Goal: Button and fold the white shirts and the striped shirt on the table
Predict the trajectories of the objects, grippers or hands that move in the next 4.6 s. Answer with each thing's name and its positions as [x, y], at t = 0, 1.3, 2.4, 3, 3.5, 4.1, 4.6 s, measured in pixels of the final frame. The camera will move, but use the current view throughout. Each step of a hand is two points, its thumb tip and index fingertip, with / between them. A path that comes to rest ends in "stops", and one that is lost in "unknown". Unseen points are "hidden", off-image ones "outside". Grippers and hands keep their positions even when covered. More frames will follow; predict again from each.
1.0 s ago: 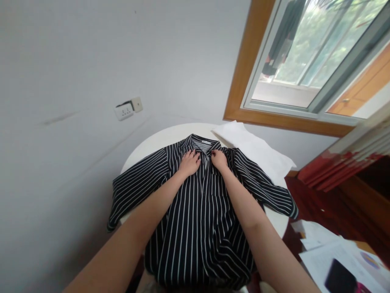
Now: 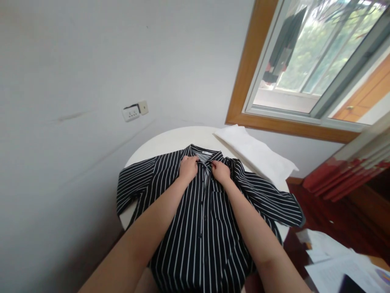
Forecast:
black shirt with white stripes: [203, 216] [201, 206] stops
left hand: [196, 160]/[199, 158] [205, 167]/[202, 165] [190, 154]/[186, 161] [195, 152]/[194, 154] [200, 156]/[204, 152] [199, 154]/[200, 154] [200, 153]/[200, 152]
right hand: [213, 164]/[211, 162] [212, 161]/[209, 159] [211, 156]/[216, 154] [210, 154]/[210, 157] [210, 153]/[210, 156] [211, 152]/[211, 155] [202, 157]/[205, 165]

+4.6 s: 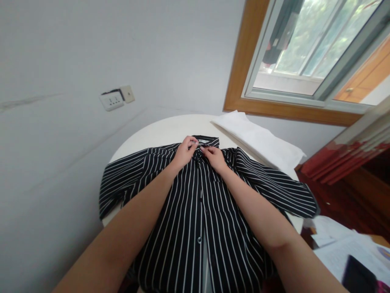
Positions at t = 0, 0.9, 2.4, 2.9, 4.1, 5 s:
left hand: [198, 144]/[198, 143] [202, 151]/[201, 148] [200, 148]/[198, 152] [199, 148]/[196, 153] [200, 144]/[197, 153] [199, 147]/[200, 149]
right hand: [201, 148]/[204, 157] [207, 144]/[206, 150] [203, 150]/[200, 151] [201, 151]/[198, 151] [201, 151]/[199, 149] [203, 147]/[202, 150]

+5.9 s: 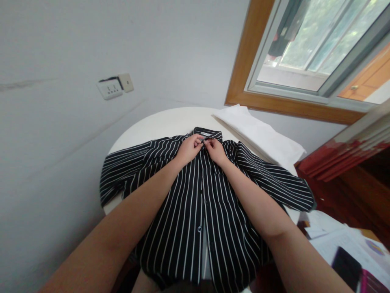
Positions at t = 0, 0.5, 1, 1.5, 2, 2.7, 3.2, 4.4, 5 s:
left hand: [201, 145]/[204, 139] [196, 138]/[199, 135] [191, 144]/[194, 141] [191, 140]/[194, 136] [194, 146]/[196, 147] [195, 157]/[199, 156] [200, 154]/[199, 153] [199, 150]/[197, 153] [201, 150]/[200, 154]
right hand: [205, 141]/[204, 143] [205, 139]/[205, 145] [223, 136]/[218, 137] [209, 146]/[206, 138] [203, 161]/[205, 159] [210, 160]/[208, 160] [209, 158]/[207, 155] [205, 151]/[202, 151] [205, 151]/[202, 150]

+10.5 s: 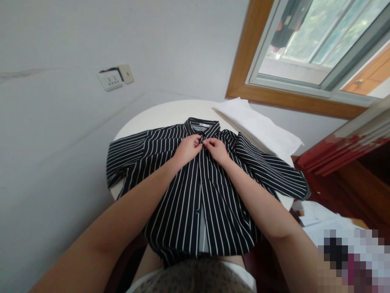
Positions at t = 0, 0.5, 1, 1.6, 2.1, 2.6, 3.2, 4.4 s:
left hand: [200, 145]/[202, 138] [199, 145]/[203, 138] [199, 144]/[202, 141] [200, 143]/[199, 143] [198, 147]/[196, 143] [197, 168]/[197, 164] [205, 163]/[202, 162] [203, 153]/[200, 158]
right hand: [204, 142]/[202, 146] [204, 143]/[203, 145] [205, 143]/[203, 145] [204, 145]/[205, 143] [200, 164]/[205, 160] [206, 164]/[206, 163] [210, 161]/[208, 163] [206, 154]/[207, 156]

